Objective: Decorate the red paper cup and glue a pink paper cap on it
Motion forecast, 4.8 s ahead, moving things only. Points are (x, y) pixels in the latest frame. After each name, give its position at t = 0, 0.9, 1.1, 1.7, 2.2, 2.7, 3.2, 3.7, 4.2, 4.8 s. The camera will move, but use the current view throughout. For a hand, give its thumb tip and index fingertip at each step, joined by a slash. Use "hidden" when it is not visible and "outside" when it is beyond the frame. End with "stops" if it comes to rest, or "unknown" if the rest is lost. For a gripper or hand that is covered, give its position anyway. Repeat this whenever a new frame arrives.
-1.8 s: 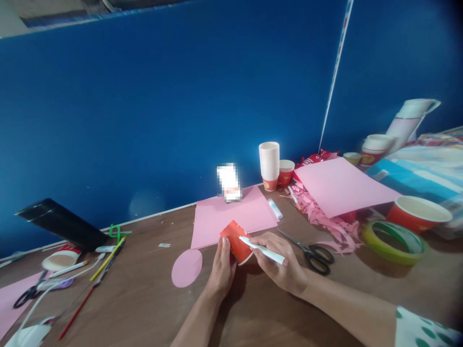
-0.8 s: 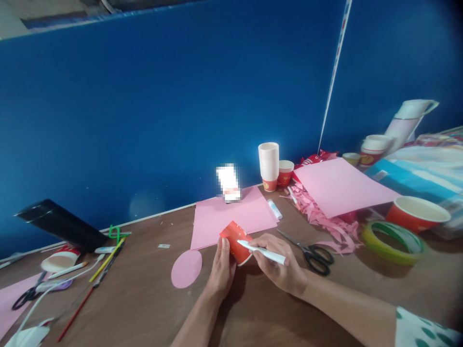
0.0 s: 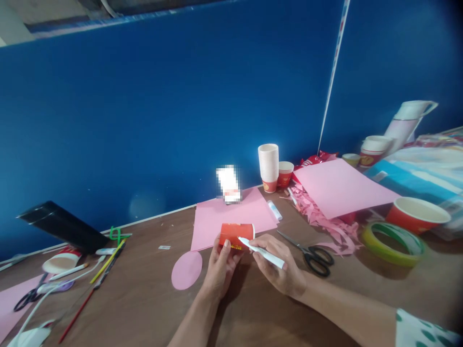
red paper cup: (237, 236) (238, 239) (237, 242) (241, 246) (242, 247) (241, 247) (241, 247) (241, 246) (236, 241) (236, 243)
left hand: (228, 240)/(229, 226) (236, 246)/(230, 228) (234, 245)/(234, 229) (235, 245)/(239, 230) (235, 245)/(240, 231) (235, 246)/(240, 232) (235, 245)/(240, 231) (235, 245)/(239, 231) (230, 243)/(231, 229) (231, 243)/(237, 236)
right hand: (258, 254)/(250, 248) (260, 252)/(254, 250) (263, 244)/(258, 243) (261, 244)/(256, 244) (261, 245)/(257, 244) (262, 244)/(257, 245) (262, 244)/(257, 244) (262, 244)/(258, 247) (263, 254)/(258, 254) (262, 246)/(257, 246)

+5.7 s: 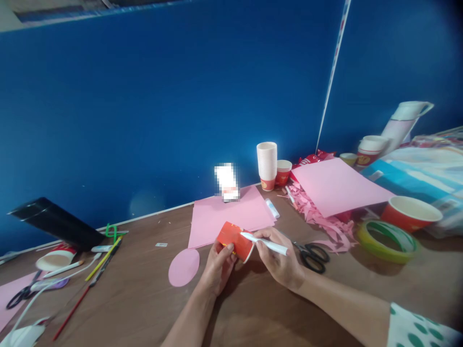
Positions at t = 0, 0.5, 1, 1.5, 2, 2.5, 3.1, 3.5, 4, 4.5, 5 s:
white marker pen: (264, 243) (263, 243) (263, 245) (264, 242) (265, 242) (264, 249) (261, 255) (260, 249) stops
right hand: (260, 241)/(255, 241) (259, 240)/(254, 241) (258, 244)/(254, 246) (260, 239)/(256, 241) (260, 239)/(256, 242) (260, 246)/(256, 248) (256, 256)/(251, 252) (257, 250)/(251, 246) (258, 246)/(252, 245) stops

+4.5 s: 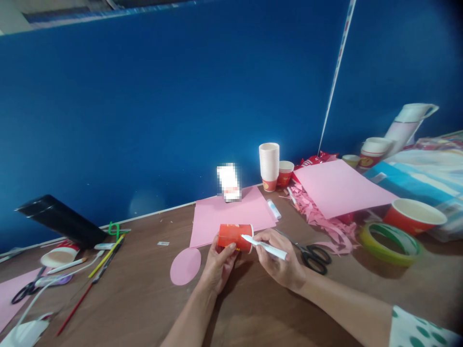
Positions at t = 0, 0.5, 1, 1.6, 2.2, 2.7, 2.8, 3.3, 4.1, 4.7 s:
red paper cup: (235, 238) (236, 238) (237, 239) (237, 239) (237, 239) (237, 239) (237, 239) (237, 239) (237, 234) (239, 225)
white marker pen: (265, 247) (265, 247) (264, 247) (264, 247) (264, 246) (264, 246) (264, 246) (269, 238) (267, 234) (269, 229)
left hand: (234, 243)/(230, 227) (234, 244)/(230, 228) (236, 245)/(231, 226) (236, 244)/(231, 226) (235, 244)/(232, 228) (236, 244)/(231, 226) (236, 244)/(231, 226) (236, 244)/(230, 225) (235, 244)/(227, 223) (222, 236)/(227, 231)
right hand: (260, 245)/(254, 244) (259, 244)/(254, 245) (260, 245)/(255, 245) (259, 245)/(255, 247) (259, 244)/(255, 247) (260, 244)/(255, 245) (259, 244)/(255, 245) (263, 237)/(259, 236) (258, 234)/(255, 231) (259, 232)/(257, 227)

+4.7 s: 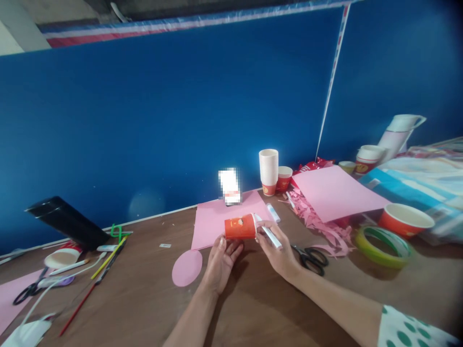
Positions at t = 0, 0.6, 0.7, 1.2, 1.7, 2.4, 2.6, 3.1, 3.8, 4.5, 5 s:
red paper cup: (240, 227) (236, 229) (237, 228) (246, 231) (248, 235) (244, 235) stops
left hand: (224, 238)/(228, 233) (229, 240)/(222, 227) (235, 243)/(223, 228) (247, 255)/(245, 240) (242, 245)/(237, 231) (248, 252)/(232, 230) (248, 253)/(232, 229) (241, 250)/(233, 229) stops
right hand: (259, 234)/(258, 229) (261, 232)/(259, 225) (260, 231)/(259, 222) (259, 231)/(263, 216) (256, 232)/(262, 216) (257, 231)/(259, 219) (256, 232)/(256, 222) stops

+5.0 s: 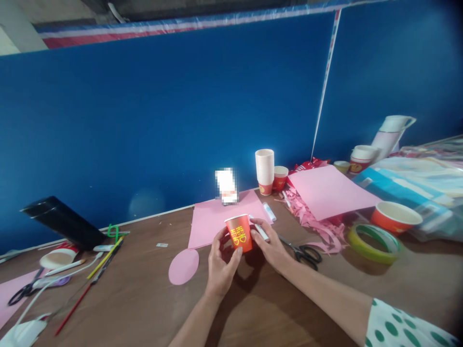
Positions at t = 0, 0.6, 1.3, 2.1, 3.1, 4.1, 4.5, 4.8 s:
red paper cup: (239, 234) (237, 232) (237, 233) (238, 233) (229, 231) (227, 231) (230, 232) (231, 233)
white marker pen: (259, 228) (258, 228) (259, 226) (260, 224) (252, 237) (259, 248) (259, 244) (258, 244)
left hand: (240, 247)/(227, 228) (227, 241)/(215, 224) (235, 250)/(221, 226) (240, 251)/(225, 230) (231, 244)/(231, 229) (219, 238)/(229, 237) (226, 242)/(230, 229) (231, 245)/(233, 230)
right hand: (252, 230)/(250, 222) (246, 244)/(247, 222) (247, 238)/(252, 218) (248, 237)/(254, 216) (246, 252)/(242, 230) (257, 251)/(246, 244) (256, 244)/(249, 243) (254, 245)/(247, 241)

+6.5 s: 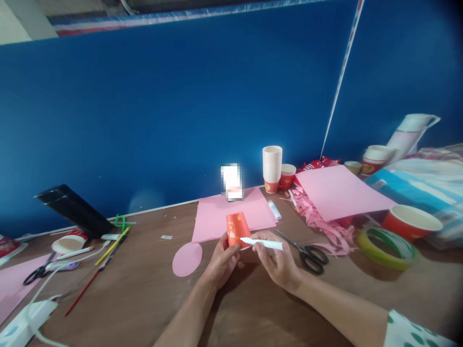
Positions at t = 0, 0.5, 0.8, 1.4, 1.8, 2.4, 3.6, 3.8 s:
white marker pen: (262, 243) (261, 243) (261, 242) (267, 238) (271, 233) (276, 225) (275, 227) (272, 233)
left hand: (241, 243)/(240, 228) (241, 244)/(240, 227) (242, 245)/(238, 226) (244, 248)/(240, 226) (245, 249)/(241, 227) (247, 252)/(243, 227) (243, 250)/(245, 232) (238, 247)/(241, 229)
right hand: (258, 244)/(251, 244) (257, 243)/(251, 243) (257, 243)/(251, 244) (262, 238)/(255, 238) (265, 231)/(260, 237) (271, 224)/(265, 231) (270, 225)/(264, 231) (268, 233)/(260, 232)

